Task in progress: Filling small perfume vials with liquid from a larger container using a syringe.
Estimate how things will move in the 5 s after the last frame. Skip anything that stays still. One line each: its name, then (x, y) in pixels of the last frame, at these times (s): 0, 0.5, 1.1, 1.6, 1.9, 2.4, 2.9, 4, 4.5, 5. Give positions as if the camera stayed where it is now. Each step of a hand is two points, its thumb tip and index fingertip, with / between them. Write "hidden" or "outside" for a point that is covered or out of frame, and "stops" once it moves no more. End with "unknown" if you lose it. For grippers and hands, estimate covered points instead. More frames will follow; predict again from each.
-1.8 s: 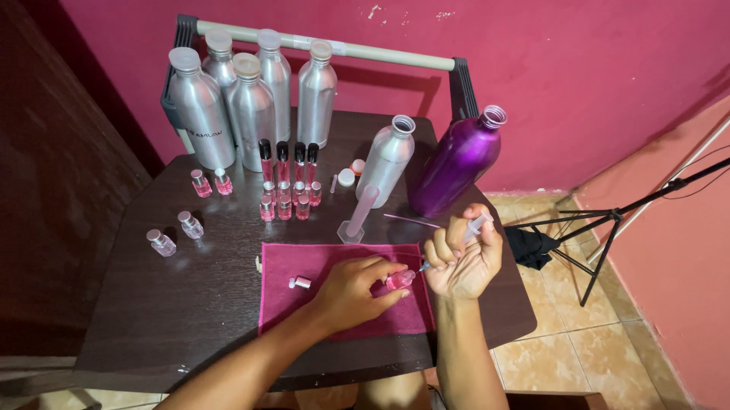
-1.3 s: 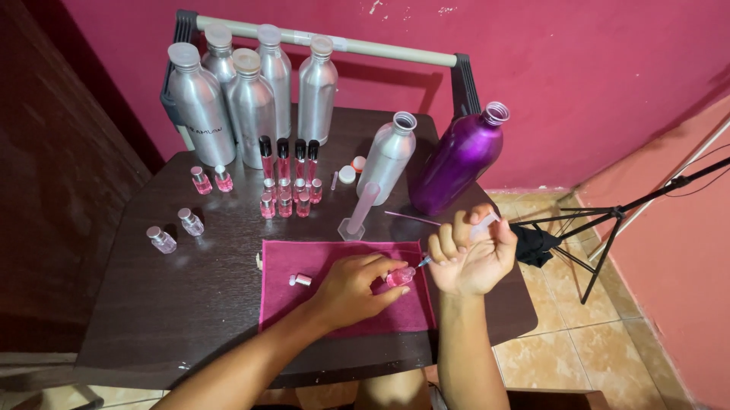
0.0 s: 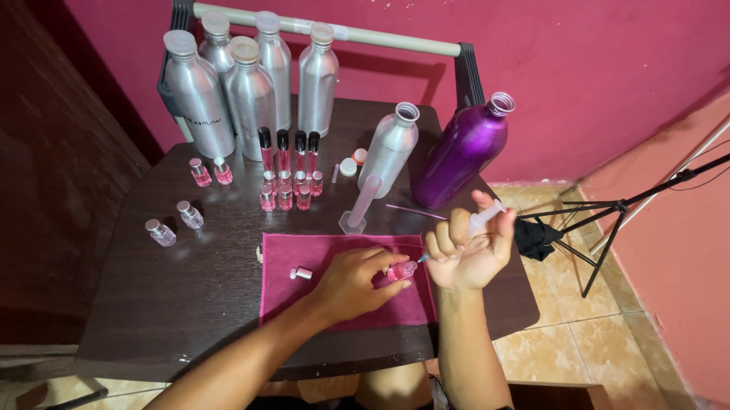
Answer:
clear plastic syringe with blue needle hub: (465, 230) (479, 235) (478, 241) (477, 241) (480, 241) (482, 242) (477, 242) (471, 229) (452, 235) (450, 235)
right hand: (514, 215)/(482, 190) (531, 223)/(492, 221) (526, 228)/(485, 240) (526, 228)/(487, 243) (529, 226)/(492, 244) (529, 227)/(496, 244) (525, 228)/(498, 243) (517, 214)/(488, 201) (495, 214)/(458, 201) (483, 223)/(456, 207)

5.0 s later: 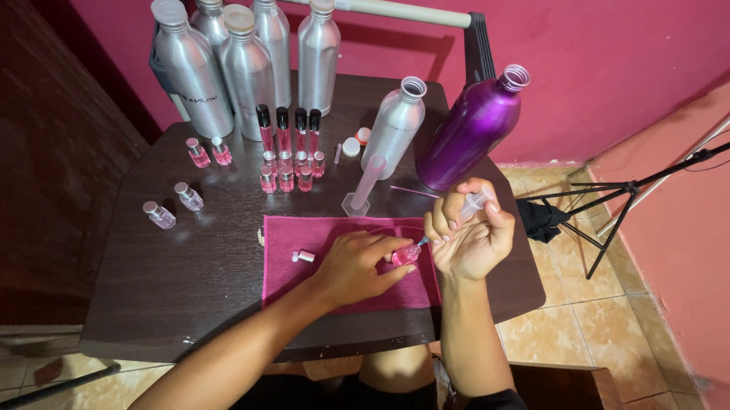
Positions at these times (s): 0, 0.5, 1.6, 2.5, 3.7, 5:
clear plastic syringe with blue needle hub: (457, 218) (459, 217) (465, 219) (435, 215) (445, 213) (445, 207)
right hand: (493, 205)/(465, 188) (491, 202)/(469, 185) (497, 206)/(482, 178) (461, 191)/(448, 179) (480, 192)/(447, 179) (479, 185)/(448, 169)

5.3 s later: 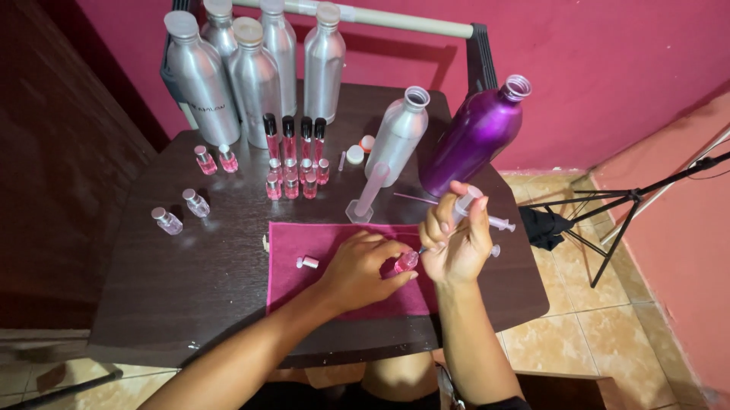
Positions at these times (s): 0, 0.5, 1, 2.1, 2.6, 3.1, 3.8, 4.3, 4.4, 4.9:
clear plastic syringe with blue needle hub: (452, 219) (452, 216) (452, 216) (459, 224) (466, 223) (465, 218) (462, 217) (459, 219) (461, 219) (465, 220)
right hand: (486, 200)/(455, 181) (494, 197)/(453, 179) (485, 196)/(464, 188) (491, 206)/(471, 199) (503, 206)/(481, 195) (504, 204)/(477, 188) (507, 200)/(471, 185) (501, 197)/(469, 189) (503, 198)/(471, 185) (512, 202)/(475, 177)

